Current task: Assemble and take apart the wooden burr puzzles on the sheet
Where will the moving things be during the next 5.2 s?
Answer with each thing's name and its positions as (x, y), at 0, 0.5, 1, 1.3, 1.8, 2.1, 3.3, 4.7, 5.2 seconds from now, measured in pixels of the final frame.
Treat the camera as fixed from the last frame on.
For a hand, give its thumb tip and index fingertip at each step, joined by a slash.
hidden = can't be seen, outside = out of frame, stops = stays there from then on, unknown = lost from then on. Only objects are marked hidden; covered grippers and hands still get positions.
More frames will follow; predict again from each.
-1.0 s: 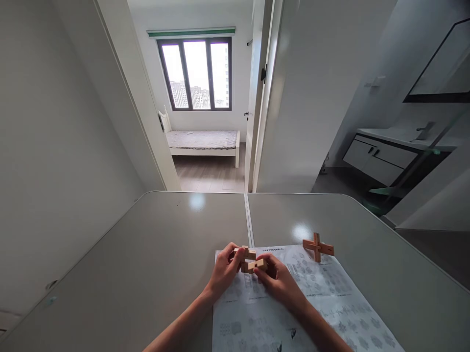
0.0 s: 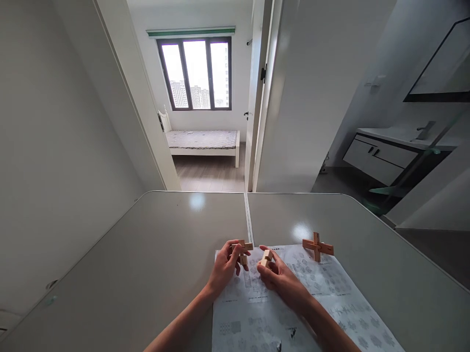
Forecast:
small light wooden burr puzzle: (244, 251) (243, 249) (250, 257) (252, 260) (249, 256) (250, 258) stops
light notched wooden puzzle piece: (266, 258) (255, 255) (256, 262) (259, 265) (256, 260) (256, 262) hidden hidden hidden
left hand: (241, 244)/(243, 246) (253, 261)/(245, 240) (258, 271)/(253, 248) (254, 275)/(253, 249) (255, 268)/(250, 246) (256, 272)/(252, 249) (257, 275)/(253, 249) (258, 274)/(253, 249) (260, 280)/(259, 254)
right hand: (261, 262)/(260, 250) (263, 257)/(255, 262) (259, 263)/(261, 277) (255, 271)/(256, 274) (259, 266)/(256, 259) (260, 267)/(259, 265) (260, 266)/(254, 264) (261, 258)/(258, 254) (260, 262)/(255, 267)

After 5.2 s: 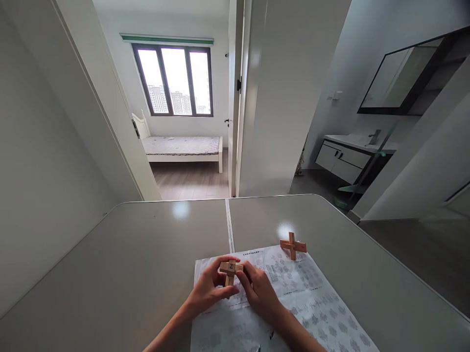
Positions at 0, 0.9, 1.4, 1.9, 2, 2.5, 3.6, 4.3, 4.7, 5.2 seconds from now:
small light wooden burr puzzle: (231, 270) (231, 277) (259, 244) (270, 244) stops
left hand: (238, 291)/(239, 263) (239, 292)/(237, 262) (233, 270)/(228, 250) (233, 268)/(231, 258) (233, 268)/(232, 258) (232, 269)/(232, 260) (230, 271)/(234, 272) (231, 273)/(235, 277) stops
right hand: (239, 271)/(235, 277) (239, 267)/(242, 289) (260, 246)/(257, 256) (270, 243)/(268, 250) (272, 242)/(269, 249) (264, 246)/(265, 253) (258, 251)/(263, 258) (257, 252)/(262, 258) (257, 251)/(262, 258) (260, 249)/(266, 260)

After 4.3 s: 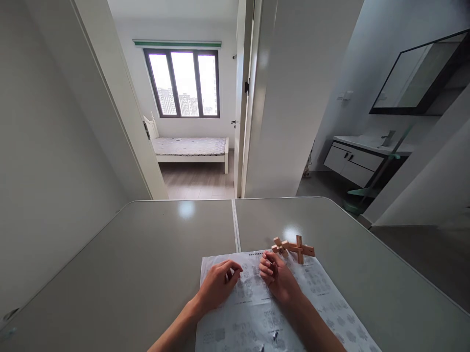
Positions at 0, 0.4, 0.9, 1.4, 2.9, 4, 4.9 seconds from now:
brown wooden cross puzzle: (300, 249) (300, 249) (300, 249) (300, 248) (301, 245) (241, 269) (238, 274)
left hand: (238, 272)/(241, 276) (237, 272)/(241, 276) (237, 273)/(242, 276) (237, 273)/(241, 277) (236, 274)/(241, 278) (243, 285)/(240, 257) (244, 296)/(243, 260)
right hand: (264, 252)/(269, 259) (264, 252)/(268, 259) (267, 250)/(272, 260) (290, 244)/(288, 257) (300, 242)/(298, 245) (239, 284)/(249, 294) (241, 288)/(256, 296)

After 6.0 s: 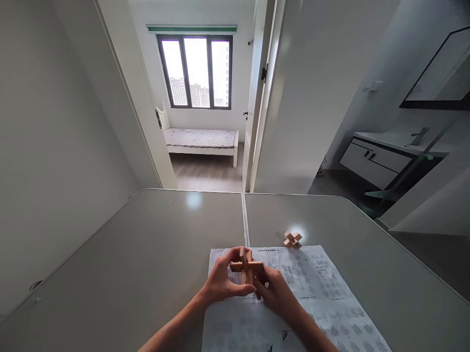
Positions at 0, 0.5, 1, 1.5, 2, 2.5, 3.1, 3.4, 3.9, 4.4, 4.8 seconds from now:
left hand: (254, 290)/(251, 254) (252, 284)/(247, 248) (254, 288)/(247, 250) (251, 286)/(252, 254) (254, 294)/(251, 248) (253, 291)/(252, 251) (253, 288)/(254, 251) (253, 290)/(254, 250) (258, 305)/(255, 252) stops
right hand: (248, 277)/(252, 286) (247, 274)/(248, 278) (260, 260)/(255, 269) (258, 263)/(254, 269) (256, 267)/(252, 265) (256, 267)/(254, 268) (255, 265)/(255, 269) stops

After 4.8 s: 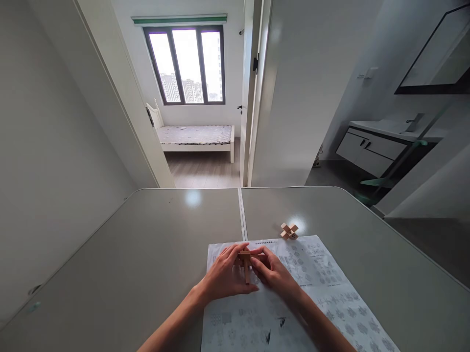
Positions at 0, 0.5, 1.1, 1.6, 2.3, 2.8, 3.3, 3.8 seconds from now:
brown wooden cross puzzle: (246, 260) (246, 260) (246, 260) (245, 262) (245, 261) (254, 253) (256, 253) (258, 256)
left hand: (255, 293)/(251, 245) (254, 292)/(251, 245) (255, 295)/(249, 243) (255, 295)/(251, 248) (254, 293)/(247, 246) (250, 268)/(246, 251) (246, 263)/(242, 276) (247, 265)/(242, 278)
right hand: (252, 256)/(252, 261) (252, 257)/(253, 261) (252, 258)/(253, 261) (252, 260)/(251, 262) (251, 258)/(252, 260) (260, 251)/(255, 250) (263, 255)/(259, 256) (261, 254)/(259, 259)

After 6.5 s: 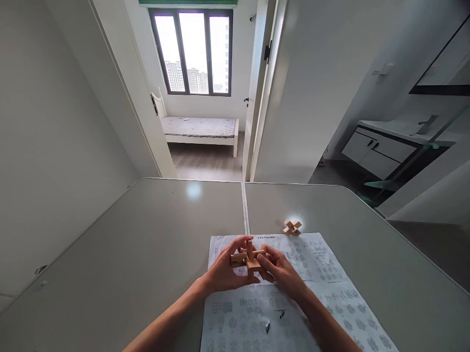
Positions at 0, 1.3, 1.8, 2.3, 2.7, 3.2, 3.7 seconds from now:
right hand: (257, 255)/(263, 266) (261, 251)/(252, 244) (259, 254)/(251, 244) (263, 250)/(251, 245) (262, 249)/(253, 246) (263, 248)/(252, 247) (260, 253)/(249, 244)

